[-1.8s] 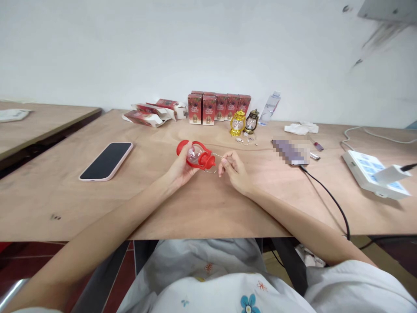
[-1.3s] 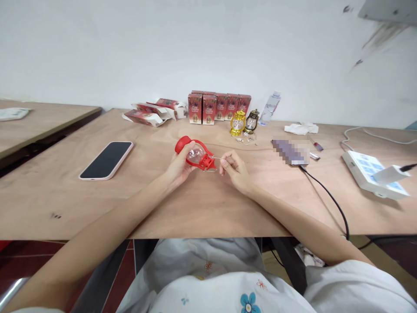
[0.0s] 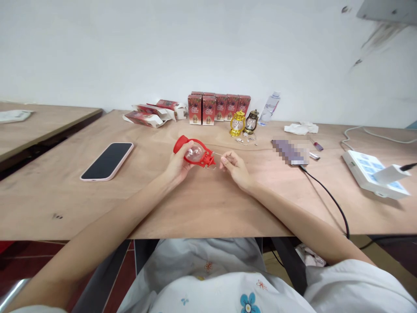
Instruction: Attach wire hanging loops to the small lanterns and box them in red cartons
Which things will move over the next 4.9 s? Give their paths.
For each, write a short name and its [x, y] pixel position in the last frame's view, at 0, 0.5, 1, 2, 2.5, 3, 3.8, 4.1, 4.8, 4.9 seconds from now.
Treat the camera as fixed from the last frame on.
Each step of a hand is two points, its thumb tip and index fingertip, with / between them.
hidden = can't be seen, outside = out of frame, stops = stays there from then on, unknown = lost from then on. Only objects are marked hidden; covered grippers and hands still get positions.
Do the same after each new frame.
red mini lantern: [195, 152] [207, 155] [216, 160] [220, 163] [238, 150] stops
red lantern carton: [142, 119] [142, 119] [142, 119] [142, 119] [142, 117] [157, 128] [186, 147] [197, 148] [192, 152] [192, 152]
thin wire hanging loop: [218, 157] [234, 152] [241, 145] [220, 164] [237, 152] hidden hidden hidden hidden hidden
left hand: [195, 142]/[194, 146] [208, 151]/[201, 155] [216, 172]/[209, 164] [219, 177]/[219, 159] [157, 133]/[155, 125] [164, 139]/[168, 138] [198, 166]/[192, 154] [201, 164]/[199, 153] [190, 152]/[189, 151] [191, 153]/[188, 151]
right hand: [220, 156]/[223, 161] [236, 146]/[243, 148] [246, 143]/[252, 144] [213, 168]/[220, 150] [232, 149]/[238, 143] [228, 165]/[237, 150] [210, 180]/[206, 157] [212, 176]/[207, 166] [210, 177]/[201, 159] [211, 175]/[204, 157]

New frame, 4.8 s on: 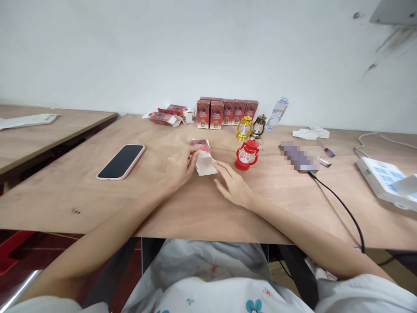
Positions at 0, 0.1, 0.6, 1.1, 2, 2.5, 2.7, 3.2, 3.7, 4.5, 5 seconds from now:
red lantern carton: [203, 155] [202, 155] [210, 153] [213, 150] [203, 157] [203, 160] [203, 162] [201, 164] [203, 165] [207, 163] [217, 167]
left hand: [198, 155]/[197, 154] [199, 155]/[197, 153] [213, 174]/[216, 161] [210, 170]/[212, 168] [220, 177]/[219, 157] [212, 175]/[214, 162] [211, 177]/[214, 166] [214, 181]/[218, 170] [217, 184]/[219, 175] [214, 168]/[197, 134] [215, 174]/[203, 146]
right hand: [217, 180]/[209, 162] [218, 178]/[212, 160] [224, 171]/[221, 156] [224, 170]/[219, 165] [220, 170]/[219, 166] [233, 170]/[226, 158] [228, 174]/[219, 164] [218, 178]/[218, 171] [215, 179]/[221, 165] [211, 186]/[202, 188] [240, 156]/[248, 140]

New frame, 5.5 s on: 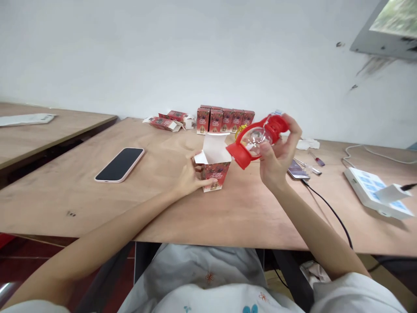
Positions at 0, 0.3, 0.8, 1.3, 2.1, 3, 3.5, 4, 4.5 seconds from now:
red mini lantern: [257, 140] [220, 138] [217, 147] [217, 158] [222, 167] hidden hidden hidden hidden
red lantern carton: [214, 170] [213, 172] [212, 173] [213, 173] [217, 176] [216, 156] [226, 127] [227, 123] [227, 123]
gold mini lantern: [241, 131] [241, 131] [241, 131] [241, 131] [241, 131] [241, 131] [241, 131] [233, 135] hidden
left hand: [216, 180]/[203, 152] [217, 181]/[202, 154] [216, 180]/[203, 153] [217, 180]/[199, 143] [215, 186]/[217, 163] [213, 186]/[210, 166] [212, 184]/[210, 171] [212, 184]/[210, 171] [212, 180]/[209, 165]
right hand: [255, 144]/[279, 114] [215, 140]/[228, 110] [207, 158]/[214, 138] [217, 156]/[212, 155] [225, 157]/[225, 132] [217, 158]/[212, 143] [230, 126]/[228, 115] [233, 119]/[239, 115] unknown

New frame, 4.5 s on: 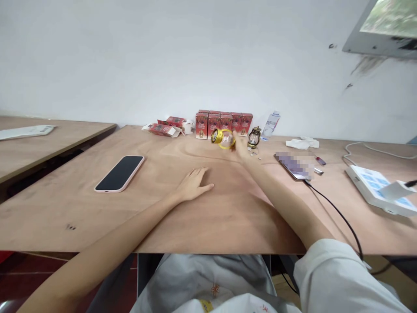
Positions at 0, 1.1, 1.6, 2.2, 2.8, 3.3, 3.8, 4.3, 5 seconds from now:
gold mini lantern: hidden [203, 167] [210, 175] [214, 186] [212, 185] [214, 183] [215, 186] [212, 181] [211, 179]
small white battery cover: hidden [244, 154] [244, 154] [244, 154] [244, 154] [244, 154] [244, 154] [244, 154] [228, 164]
left hand: [214, 186]/[210, 170] [210, 175]/[204, 162] [210, 180]/[209, 164] [213, 190]/[219, 177] [209, 189]/[218, 175] [208, 187]/[216, 174] [209, 190]/[216, 175] [209, 183]/[215, 173] [208, 183]/[213, 172]

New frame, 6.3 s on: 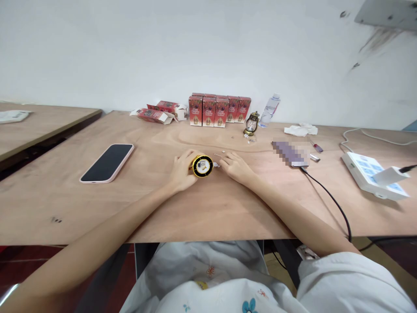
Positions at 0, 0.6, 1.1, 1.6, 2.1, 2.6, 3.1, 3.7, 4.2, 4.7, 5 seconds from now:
left hand: [201, 171]/[206, 161] [198, 170]/[203, 159] [198, 170]/[202, 158] [200, 170]/[204, 159] [203, 173]/[207, 163] [205, 174]/[210, 165] [204, 175]/[210, 165] [208, 173]/[208, 161] stops
right hand: [220, 163]/[219, 167] [215, 182]/[209, 183] [195, 257]/[179, 264] [172, 275]/[176, 277] [177, 274]/[180, 279] [218, 174]/[205, 177] [213, 172]/[205, 177] [230, 155]/[224, 153] [226, 152]/[224, 153] [216, 155]/[215, 157] [211, 160]/[210, 162]

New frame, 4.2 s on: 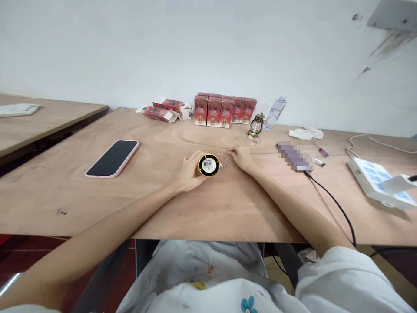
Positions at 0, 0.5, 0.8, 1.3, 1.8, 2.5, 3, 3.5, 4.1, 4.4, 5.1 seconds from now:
gold mini lantern: [208, 165] [210, 166] [210, 165] [209, 166] [208, 162] [208, 159] [194, 148] [201, 159] [209, 166] [209, 168] [193, 148]
left hand: [211, 174]/[212, 160] [211, 174]/[213, 161] [211, 174]/[213, 160] [213, 174]/[213, 160] [208, 170]/[210, 158] [210, 165]/[221, 164] [199, 157]/[194, 144] [201, 163]/[202, 153] [213, 171]/[212, 160] [212, 173]/[213, 162] [203, 160]/[199, 148]
right hand: [230, 152]/[227, 153] [220, 154]/[219, 156] [216, 159]/[214, 161] [218, 163]/[215, 167] [222, 153]/[221, 154] [217, 164]/[213, 162] [214, 168]/[215, 162] [218, 153]/[224, 164] [212, 167]/[209, 169] [211, 168]/[213, 171] [245, 152]/[246, 149]

